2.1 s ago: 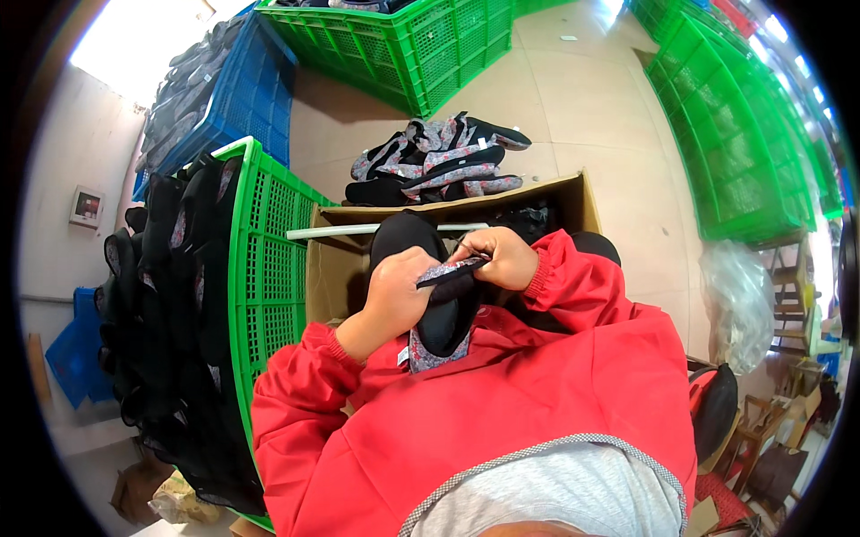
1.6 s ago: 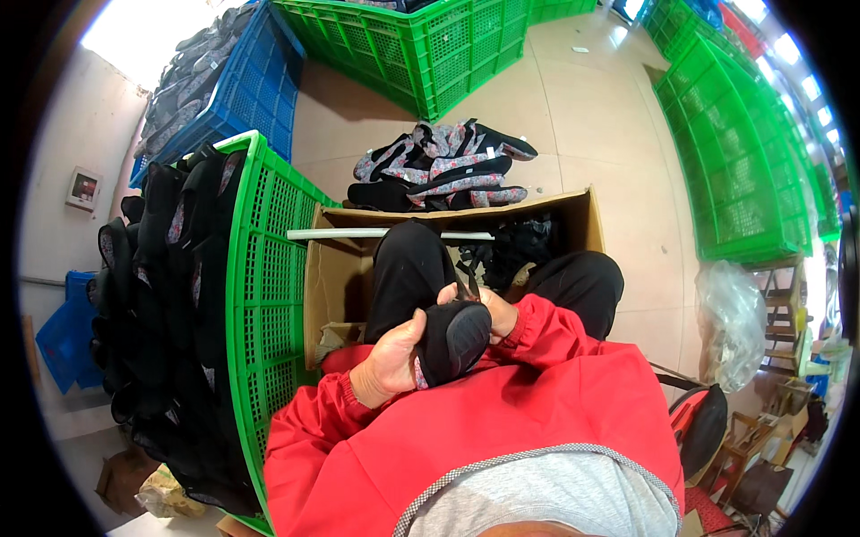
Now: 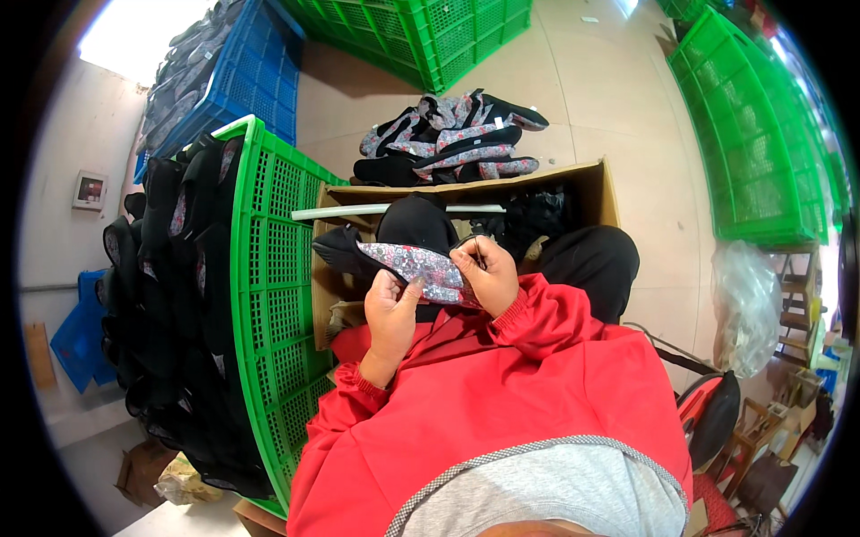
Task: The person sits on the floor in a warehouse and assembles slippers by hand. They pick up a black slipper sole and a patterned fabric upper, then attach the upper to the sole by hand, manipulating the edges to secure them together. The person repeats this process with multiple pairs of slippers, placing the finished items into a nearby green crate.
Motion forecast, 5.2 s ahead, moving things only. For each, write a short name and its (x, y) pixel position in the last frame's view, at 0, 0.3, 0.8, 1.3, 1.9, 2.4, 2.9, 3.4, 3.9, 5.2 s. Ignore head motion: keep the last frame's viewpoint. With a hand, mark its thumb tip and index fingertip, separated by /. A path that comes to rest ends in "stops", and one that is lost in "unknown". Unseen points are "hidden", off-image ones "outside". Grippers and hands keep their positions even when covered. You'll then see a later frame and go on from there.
black and floral fabric slipper: (399, 268) (400, 267) (401, 267) (401, 266) (430, 248) (504, 252) (461, 262) (435, 266) (434, 266) (427, 262)
small black thread snips: (480, 255) (505, 228) (475, 261) (475, 249) (525, 236) (484, 251) (437, 269) (440, 217) (443, 220) (444, 246)
left hand: (419, 275)/(414, 271) (413, 276)/(408, 264) (415, 272)/(410, 265) (418, 275)/(414, 266) (447, 271)/(444, 260) (487, 238)/(493, 237) (422, 267)/(416, 267) (415, 271)/(414, 268) (428, 291)/(421, 284) (406, 276)/(400, 257)
right hand: (454, 257)/(458, 257) (486, 229)/(482, 238) (476, 269)/(475, 252) (476, 252)/(470, 246) (510, 231)/(502, 233) (520, 273)/(527, 246) (437, 290)/(445, 279) (422, 248)/(423, 238) (421, 248)/(422, 241) (434, 257)/(439, 243)

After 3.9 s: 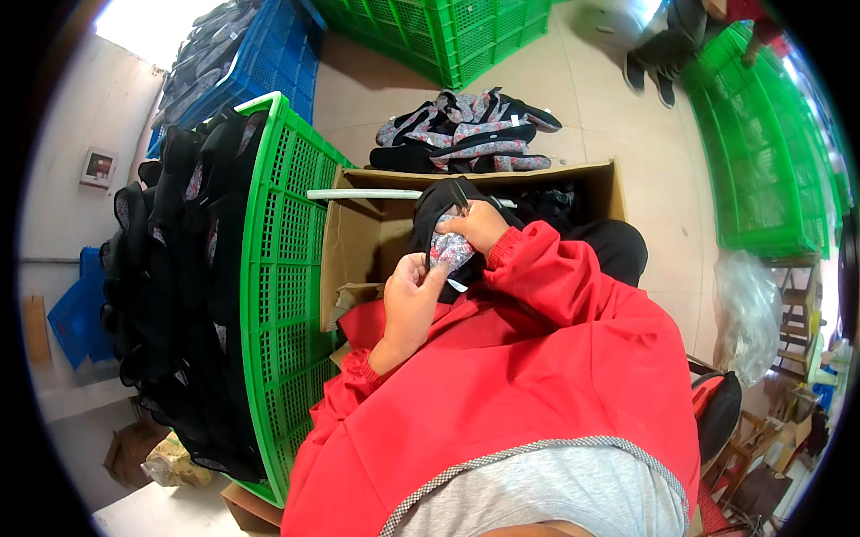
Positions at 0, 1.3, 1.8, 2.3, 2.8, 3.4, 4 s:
black and floral fabric slipper: (449, 244) (442, 240) (421, 251) (418, 247) (420, 261) (433, 266) (413, 256)
small black thread snips: (460, 201) (460, 225) (428, 214) (440, 219) (452, 235) (451, 247) (487, 250)
left hand: (442, 268)/(436, 261) (421, 253)/(417, 233) (394, 203)/(392, 188) (386, 232)/(394, 217) (362, 221)/(386, 184) (402, 232)/(411, 187) (345, 209)/(350, 195)
right hand: (437, 227)/(437, 221) (449, 236)/(455, 222) (430, 232)/(433, 220) (431, 241)/(440, 228) (437, 259)/(441, 248) (436, 275)/(442, 266) (464, 257)/(457, 248)

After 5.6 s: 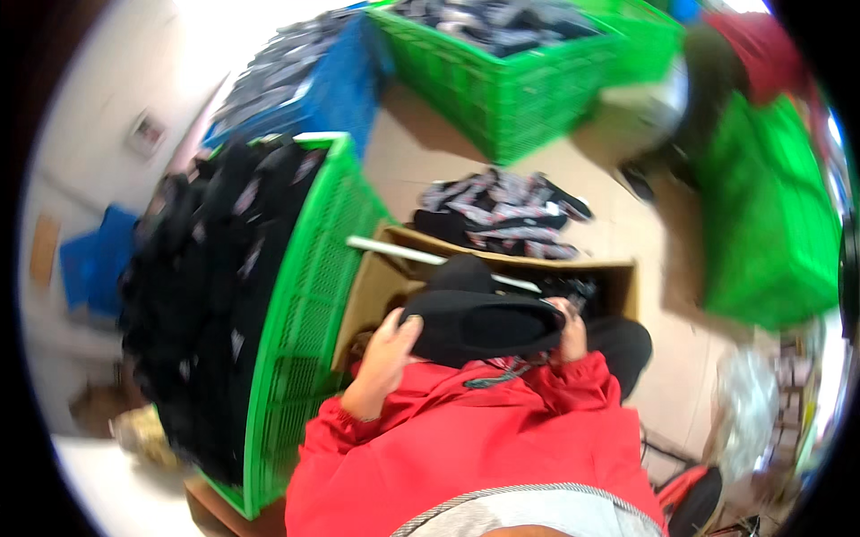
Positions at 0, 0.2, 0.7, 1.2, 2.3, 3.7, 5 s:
black and floral fabric slipper: (517, 235) (517, 235) (517, 235) (517, 235) (517, 235) (517, 235) (490, 203)
small black thread snips: hidden hidden (542, 332) (538, 326) (513, 329) (523, 337) (512, 332)
left hand: (416, 319)/(420, 307) (429, 327)/(436, 311) (388, 345)/(377, 305) (168, 371)/(154, 368) (638, 364)/(665, 337) (556, 141)/(549, 127) (451, 214)/(453, 195)
right hand: (558, 304)/(548, 302) (559, 302)/(545, 302) (547, 299)/(533, 303) (542, 305)/(537, 301) (500, 328)/(495, 321) (508, 335)/(505, 328) (507, 328)/(504, 321)

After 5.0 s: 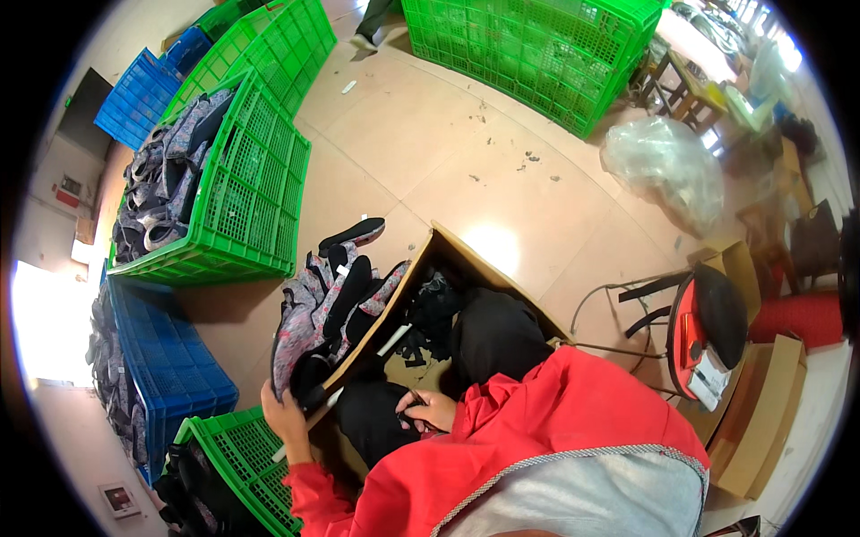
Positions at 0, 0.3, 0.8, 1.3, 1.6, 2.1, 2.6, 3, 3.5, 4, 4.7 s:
black and floral fabric slipper: (294, 349) (296, 428) (397, 464) (409, 462) (383, 484) (400, 473) (401, 471) (399, 470) (389, 478) (390, 477) (391, 467)
small black thread snips: (413, 409) (411, 406) (437, 407) (444, 411) (446, 418) (436, 426) (431, 421) (429, 413) (429, 428) (429, 383) (431, 433)
left hand: (286, 392)/(270, 378) (299, 464)/(280, 442) (374, 496)/(360, 476) (408, 457)/(399, 448) (419, 444)/(415, 443) (397, 430)/(399, 430) (393, 429)/(386, 416) (403, 435)/(397, 430) (417, 448)/(412, 450) (408, 446)/(404, 447) (402, 432)/(398, 431)
right hand: (406, 413)/(399, 410) (406, 409)/(399, 406) (427, 431)/(414, 417) (436, 439)/(425, 427) (441, 446)/(432, 434) (435, 446)/(424, 441) (425, 438)/(419, 434) (421, 433)/(424, 431) (428, 441)/(431, 436) (427, 402)/(426, 407) (435, 438)/(431, 431)

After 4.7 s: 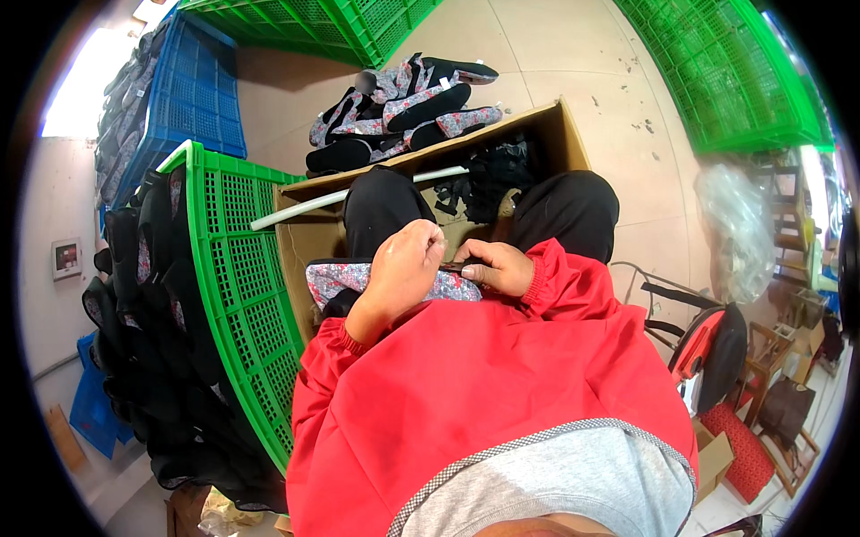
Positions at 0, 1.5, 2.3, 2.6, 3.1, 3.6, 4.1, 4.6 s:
black and floral fabric slipper: (390, 282) (392, 264) (383, 300) (381, 307) (389, 301) stops
small black thread snips: (460, 266) (422, 212) (433, 237) (430, 242) (444, 243) stops
left hand: (440, 243)/(436, 240) (367, 248)/(380, 215) (381, 274)/(416, 239) (404, 269)/(418, 248) (407, 265)/(420, 255) (408, 268)/(421, 254) (412, 268)/(421, 255) (419, 271)/(423, 257)
right hand: (463, 273)/(460, 265) (409, 232)/(415, 201) (418, 259)/(417, 254) (417, 265)/(413, 261) (432, 263)/(432, 262) stops

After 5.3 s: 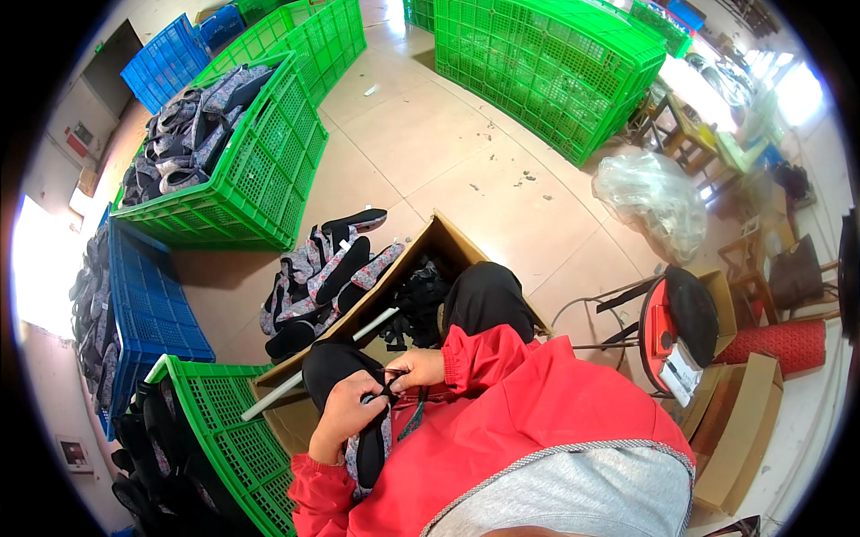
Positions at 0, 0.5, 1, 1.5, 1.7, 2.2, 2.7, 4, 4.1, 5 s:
black and floral fabric slipper: (370, 432) (371, 433) (372, 435) (369, 434) (369, 436) (370, 438) (372, 438) (368, 440) (368, 432) (364, 409)
small black thread snips: (392, 372) (393, 372) (402, 356) (409, 378) (409, 386) (389, 391) (384, 388) (393, 394) (393, 394) (378, 378)
left hand: (384, 400)/(381, 394) (384, 397)/(381, 395) (380, 394)/(375, 393) (372, 383)/(373, 390) (370, 380)/(374, 387) (370, 376)/(375, 384) (371, 375)/(376, 382) (366, 407)/(369, 394) (364, 403)/(365, 392) (356, 396)/(346, 387)
right hand: (392, 390)/(392, 390) (392, 389)/(394, 390) (396, 373)/(398, 374) (412, 375)/(407, 381) (406, 388)/(406, 388) (389, 390)/(394, 391) (386, 387)/(391, 389) (398, 386)/(394, 388) (396, 395)/(390, 391) (383, 376)/(382, 380)

